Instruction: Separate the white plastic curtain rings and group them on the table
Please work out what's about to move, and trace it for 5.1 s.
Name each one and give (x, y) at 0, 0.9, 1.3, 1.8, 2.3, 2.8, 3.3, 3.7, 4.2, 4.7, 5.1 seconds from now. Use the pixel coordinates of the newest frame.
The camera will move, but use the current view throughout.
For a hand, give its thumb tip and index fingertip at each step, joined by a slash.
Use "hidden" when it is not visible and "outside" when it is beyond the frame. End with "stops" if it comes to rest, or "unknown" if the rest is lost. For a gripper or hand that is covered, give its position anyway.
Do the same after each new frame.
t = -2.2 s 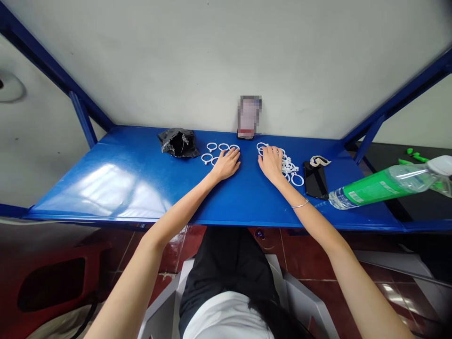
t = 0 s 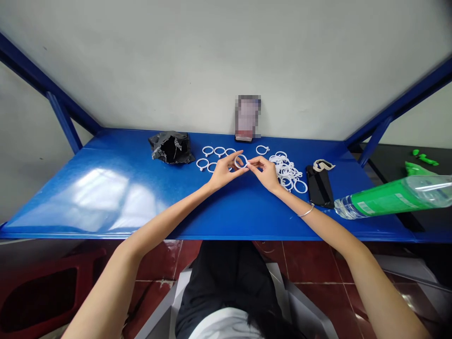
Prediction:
white plastic curtain ring: (241, 162) (241, 167) (241, 166) (239, 169) (239, 170) (239, 172) (239, 171) (240, 169) (239, 170) (240, 168) (244, 174)
left hand: (248, 169)/(245, 153) (241, 164)/(242, 172) (240, 162)/(243, 169) (248, 177)/(245, 162) (247, 178)/(243, 165) (248, 179)/(244, 167) (247, 177)/(243, 165) (247, 176)/(243, 162) (247, 176)/(243, 163) (245, 174)/(244, 159) (252, 180)/(248, 170)
right hand: (247, 164)/(247, 163) (246, 170)/(245, 167) (245, 170)/(243, 165) (246, 169)/(243, 169) (247, 170)/(246, 167) (247, 171)/(248, 172) (246, 170)/(248, 172) (247, 169)/(249, 173) (247, 170)/(249, 176) (248, 171)/(247, 171) (244, 176)/(242, 174)

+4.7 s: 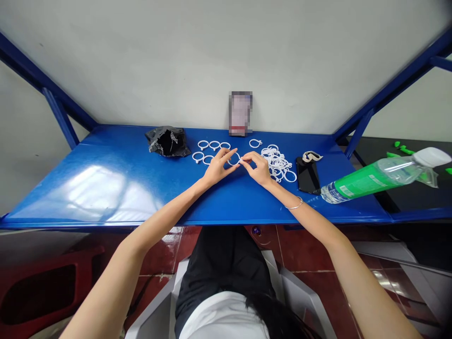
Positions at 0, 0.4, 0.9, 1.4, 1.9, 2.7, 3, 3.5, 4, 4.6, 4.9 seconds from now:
left hand: (238, 164)/(238, 151) (245, 170)/(241, 161) (242, 172)/(240, 166) (238, 169)/(238, 161) (235, 167)/(237, 166) (236, 166)/(232, 169) (239, 167)/(236, 167) (238, 162)/(233, 167) (236, 159)/(232, 165) (237, 161)/(234, 160) (233, 155)/(232, 157)

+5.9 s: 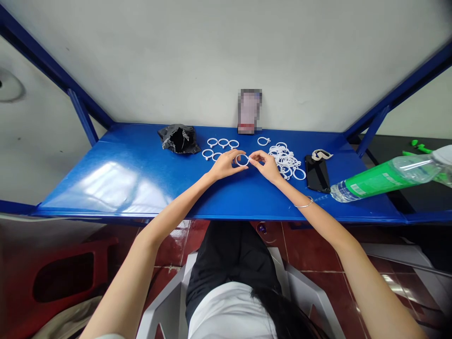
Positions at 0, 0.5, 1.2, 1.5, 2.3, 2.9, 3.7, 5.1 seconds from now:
right hand: (248, 159)/(249, 159) (248, 159)/(247, 160) (250, 158)/(249, 161) (251, 157)/(250, 160) (251, 158)/(248, 158) (251, 157)/(249, 161) (251, 158)/(250, 162) (244, 165)/(240, 164)

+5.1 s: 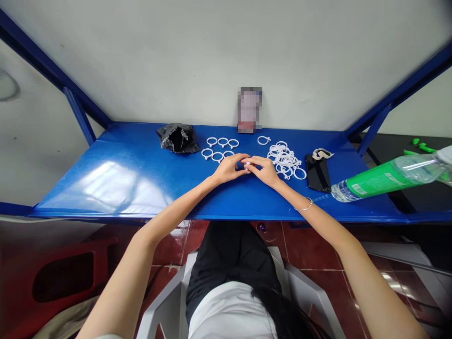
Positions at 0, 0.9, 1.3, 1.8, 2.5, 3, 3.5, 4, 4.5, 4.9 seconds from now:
white plastic curtain ring: (246, 166) (246, 167) (246, 167) (242, 157) (244, 163) (245, 163) (245, 163) (245, 163) (244, 162) (247, 156)
left hand: (253, 170)/(250, 158) (252, 172)/(250, 160) (252, 172)/(250, 161) (246, 164)/(246, 149) (246, 168)/(249, 155) (247, 170)/(249, 156) (247, 170)/(249, 155) (247, 170)/(249, 156) (246, 168)/(248, 154) (246, 164)/(245, 156)
right hand: (244, 165)/(240, 164) (245, 165)/(242, 169) (244, 165)/(242, 168) (250, 158)/(247, 153) (252, 164)/(250, 163) (253, 164)/(250, 165) (253, 164)/(251, 165) (252, 164)/(250, 166) (252, 163)/(249, 164) (254, 159)/(253, 160)

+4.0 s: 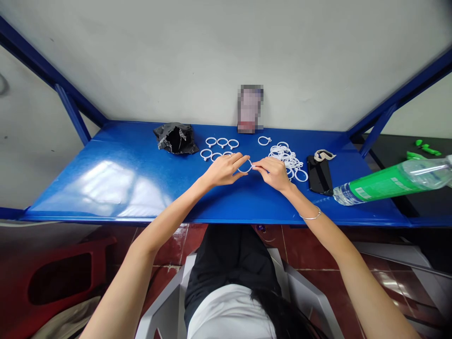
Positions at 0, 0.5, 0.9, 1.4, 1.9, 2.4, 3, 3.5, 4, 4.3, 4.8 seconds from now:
left hand: (247, 173)/(249, 158) (246, 170)/(248, 156) (247, 166)/(245, 157) (243, 156)/(237, 165) (245, 158)/(238, 170) (251, 173)/(247, 166) (250, 168)/(247, 169) (249, 165)/(246, 172) (248, 162)/(246, 175) (247, 156)/(244, 175) (251, 172)/(252, 152)
right hand: (253, 166)/(251, 168) (252, 165)/(249, 166) (255, 161)/(254, 162) (253, 163)/(250, 158) (253, 164)/(250, 164) (252, 165)/(250, 165) (252, 166)/(246, 161) (251, 167)/(246, 161) (251, 168)/(245, 164) (250, 169)/(246, 167) (252, 165)/(249, 162)

